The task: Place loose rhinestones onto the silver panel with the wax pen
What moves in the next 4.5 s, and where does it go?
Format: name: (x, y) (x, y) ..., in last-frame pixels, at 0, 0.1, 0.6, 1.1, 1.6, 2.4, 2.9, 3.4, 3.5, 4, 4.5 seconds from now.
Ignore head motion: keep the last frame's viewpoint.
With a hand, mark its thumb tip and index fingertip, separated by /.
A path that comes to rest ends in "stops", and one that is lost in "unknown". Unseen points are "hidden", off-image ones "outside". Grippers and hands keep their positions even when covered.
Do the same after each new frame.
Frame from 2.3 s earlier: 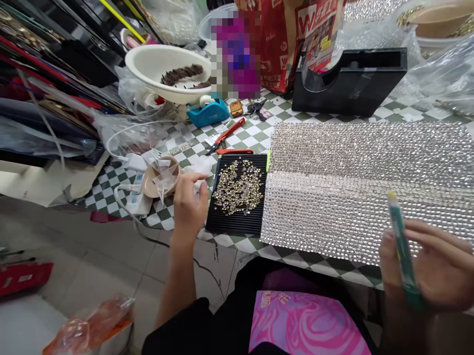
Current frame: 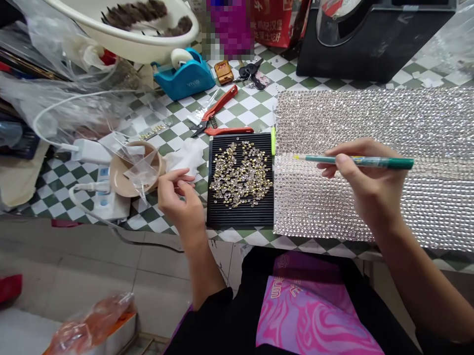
green wax pen: (353, 161) (345, 155) (328, 152) (338, 153) (344, 165) (354, 169) (382, 176) (437, 190) (398, 170) (346, 157) (313, 169)
left hand: (181, 183)/(187, 172) (180, 183)/(187, 172) (181, 183)/(190, 173) (183, 182)/(195, 172) (219, 58)/(236, 36) (205, 35)/outside (209, 77)/(208, 86) (198, 96)/(202, 93) (202, 101)/(207, 99) (205, 106)/(211, 105) (204, 109)/(213, 105)
right hand: (332, 157)/(327, 158) (327, 152)/(323, 153) (313, 150)/(311, 152) (323, 152)/(319, 150) (327, 169)/(318, 159) (339, 176)/(336, 153) unknown

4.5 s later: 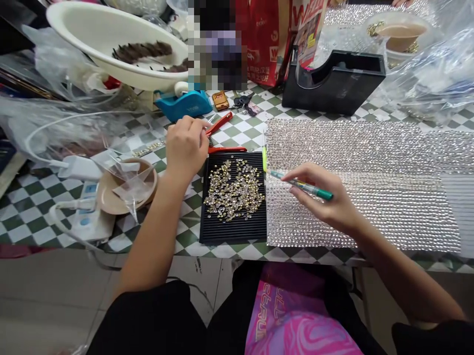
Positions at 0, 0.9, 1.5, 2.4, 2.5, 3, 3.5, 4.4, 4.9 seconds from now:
green wax pen: (299, 183) (283, 183) (317, 170) (294, 187) (291, 188) (287, 190) (319, 173) (291, 190) (287, 191)
right hand: (291, 190)/(283, 183) (272, 183)/(274, 189) (306, 166)/(308, 173) (282, 189)/(281, 188) (278, 191)/(278, 193) (276, 193)/(276, 196) (307, 171)/(305, 174) (277, 192)/(277, 196) (276, 192)/(277, 197)

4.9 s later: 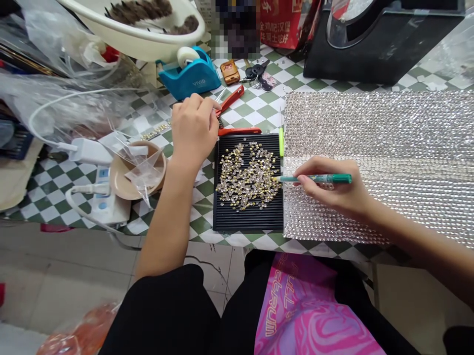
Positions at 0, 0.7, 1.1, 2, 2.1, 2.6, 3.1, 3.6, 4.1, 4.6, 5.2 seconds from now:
green wax pen: (312, 178) (351, 161) (356, 158) (368, 156) (370, 155) (365, 153) (384, 153) (391, 179) (375, 184) (372, 190) (361, 173)
left hand: (217, 116)/(224, 107) (217, 113)/(223, 110) (217, 114)/(223, 110) (216, 113)/(221, 110) (219, 115)/(223, 109) (216, 111)/(221, 111) (217, 104)/(222, 112) (211, 103)/(219, 97) (263, 150)/(278, 101) (260, 155)/(278, 121) (239, 137)/(253, 127)
right hand: (299, 179)/(299, 185) (329, 163)/(327, 164) (337, 156)/(335, 158) (349, 152)/(345, 153) (351, 151)/(347, 154) (346, 150)/(344, 153) (359, 147)/(358, 142) (364, 155)/(370, 161) (350, 167)/(350, 164) (356, 168)/(357, 172) (345, 168)/(342, 148)

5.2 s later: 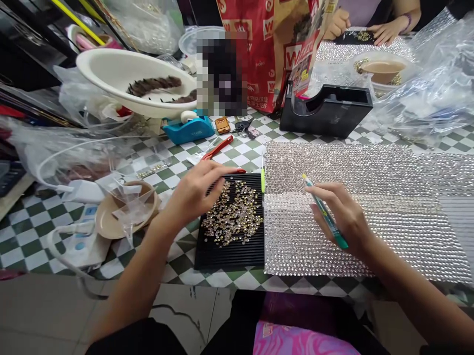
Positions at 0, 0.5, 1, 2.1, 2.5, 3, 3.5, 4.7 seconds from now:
green wax pen: (324, 211) (327, 217) (334, 225) (327, 221) (332, 220) (329, 219) (364, 167) (297, 84)
left hand: (225, 181)/(238, 173) (220, 179)/(229, 178) (212, 171)/(219, 168) (199, 166)/(205, 160) (202, 166)/(207, 161) (200, 167)/(206, 162) (204, 169)/(210, 165) (204, 169)/(210, 165)
right hand: (314, 206)/(307, 191) (315, 205)/(308, 195) (315, 202)/(314, 195) (315, 204)/(312, 201) (312, 207)/(308, 201) (316, 205)/(314, 200) (340, 188)/(343, 189) (295, 84)/(301, 69)

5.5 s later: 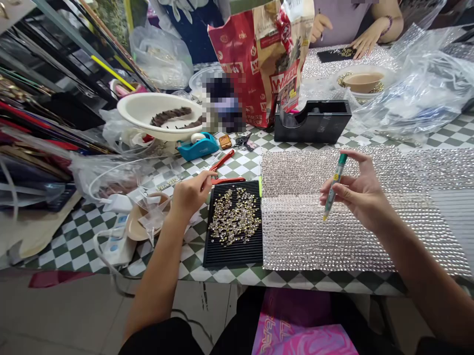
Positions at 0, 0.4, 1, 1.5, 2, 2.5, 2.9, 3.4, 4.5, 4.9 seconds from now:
green wax pen: (334, 186) (333, 187) (316, 192) (267, 185) (265, 185) (297, 182) (313, 192) (309, 195) (277, 203) (272, 203)
right hand: (331, 186)/(339, 157) (326, 191)/(334, 183) (301, 199)/(298, 191) (257, 193)/(257, 191) (258, 193)/(257, 193) (280, 189)/(278, 187) (298, 197)/(296, 194) (295, 202)/(290, 198) (266, 209)/(261, 207) (262, 209)/(256, 207)

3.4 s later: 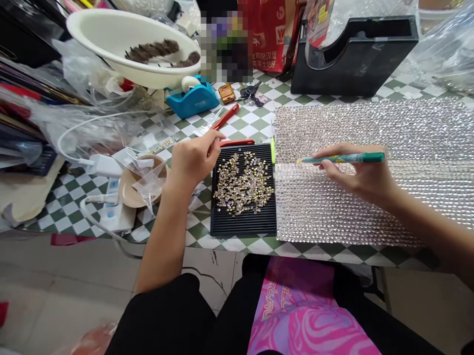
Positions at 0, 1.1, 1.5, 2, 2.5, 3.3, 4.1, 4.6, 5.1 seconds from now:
green wax pen: (341, 158) (298, 167) (289, 167) (339, 152) (346, 163) (351, 163) (414, 173) (411, 177) (436, 178)
left hand: (215, 141)/(222, 140) (216, 143)/(224, 142) (216, 143)/(224, 142) (218, 145)/(225, 144) (219, 146)/(227, 145) (215, 138)/(222, 133) (217, 97)/(219, 94) outside unknown
right hand: (320, 166)/(313, 163) (284, 174)/(275, 172) (277, 175)/(269, 173) (316, 158)/(307, 152) (327, 170)/(319, 161) (331, 170)/(322, 160) (363, 158)/(377, 153) (363, 162)/(377, 157) (385, 159)/(377, 145)

